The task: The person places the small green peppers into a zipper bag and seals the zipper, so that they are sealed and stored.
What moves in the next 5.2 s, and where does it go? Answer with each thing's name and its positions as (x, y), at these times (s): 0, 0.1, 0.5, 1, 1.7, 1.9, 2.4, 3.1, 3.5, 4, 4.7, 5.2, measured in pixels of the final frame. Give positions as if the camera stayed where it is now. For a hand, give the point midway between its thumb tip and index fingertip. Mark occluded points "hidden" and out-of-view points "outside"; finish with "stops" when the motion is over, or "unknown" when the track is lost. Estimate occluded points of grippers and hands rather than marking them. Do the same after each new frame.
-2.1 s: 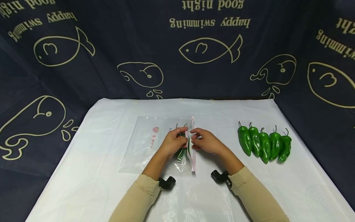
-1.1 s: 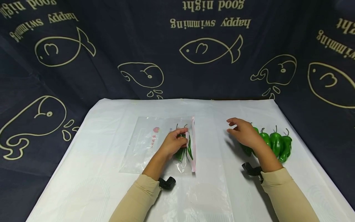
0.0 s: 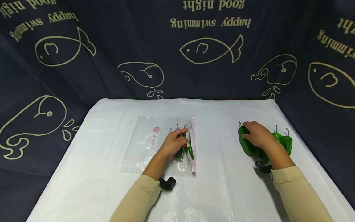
small green pepper: (245, 141) (245, 140) (244, 141) (244, 141) (243, 140) (242, 140) (243, 140) (235, 136) (231, 134) (214, 136) (199, 142) (196, 144)
right hand: (244, 131) (244, 130) (243, 130) (242, 131) (241, 130) (241, 130) (241, 131) (233, 127) (229, 125) (213, 127) (197, 133) (194, 134)

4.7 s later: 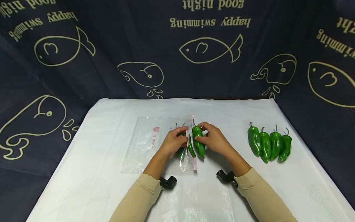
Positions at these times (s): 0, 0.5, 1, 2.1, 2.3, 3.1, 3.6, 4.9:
small green pepper: (199, 141) (196, 143) (195, 145) (191, 143) (191, 143) (186, 144) stops
right hand: (197, 132) (194, 134) (195, 135) (192, 135) (193, 135) (193, 136) (199, 134) (229, 127)

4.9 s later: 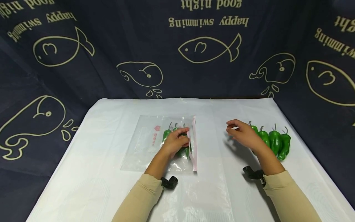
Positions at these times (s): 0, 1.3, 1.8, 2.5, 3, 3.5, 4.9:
small green pepper: (254, 139) (253, 140) (253, 140) (251, 139) (251, 139) (251, 139) (227, 134)
right hand: (228, 126) (251, 129) (254, 129) (251, 129) (252, 129) (251, 129) (226, 125)

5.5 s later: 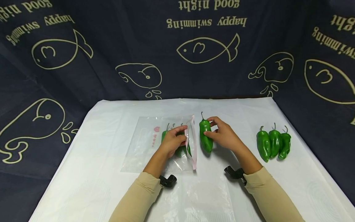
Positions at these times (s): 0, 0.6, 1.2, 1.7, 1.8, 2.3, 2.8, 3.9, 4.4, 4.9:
small green pepper: (206, 136) (194, 141) (194, 142) (193, 143) (193, 143) (191, 141) (189, 140) (183, 145) stops
right hand: (206, 127) (195, 131) (195, 132) (194, 134) (194, 135) (192, 135) (192, 134) (191, 136) (197, 133) (216, 125)

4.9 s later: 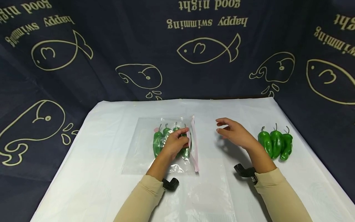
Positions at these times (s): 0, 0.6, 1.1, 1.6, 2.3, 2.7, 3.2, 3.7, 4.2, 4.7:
small green pepper: (265, 145) (265, 145) (265, 145) (265, 147) (265, 147) (264, 146) (264, 146) (261, 145) (249, 141) (235, 138)
right hand: (216, 126) (236, 129) (254, 129) (265, 132) (265, 135) (264, 135) (262, 135) (258, 135) (247, 130) (235, 127)

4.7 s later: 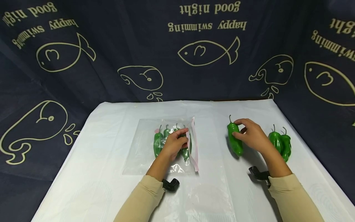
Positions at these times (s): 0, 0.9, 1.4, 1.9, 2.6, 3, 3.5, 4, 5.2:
small green pepper: (235, 139) (205, 138) (196, 141) (195, 143) (196, 144) (195, 143) (194, 144) (194, 143) (187, 144)
right hand: (235, 128) (206, 129) (196, 132) (194, 133) (194, 133) (194, 131) (195, 133) (196, 135) (192, 136)

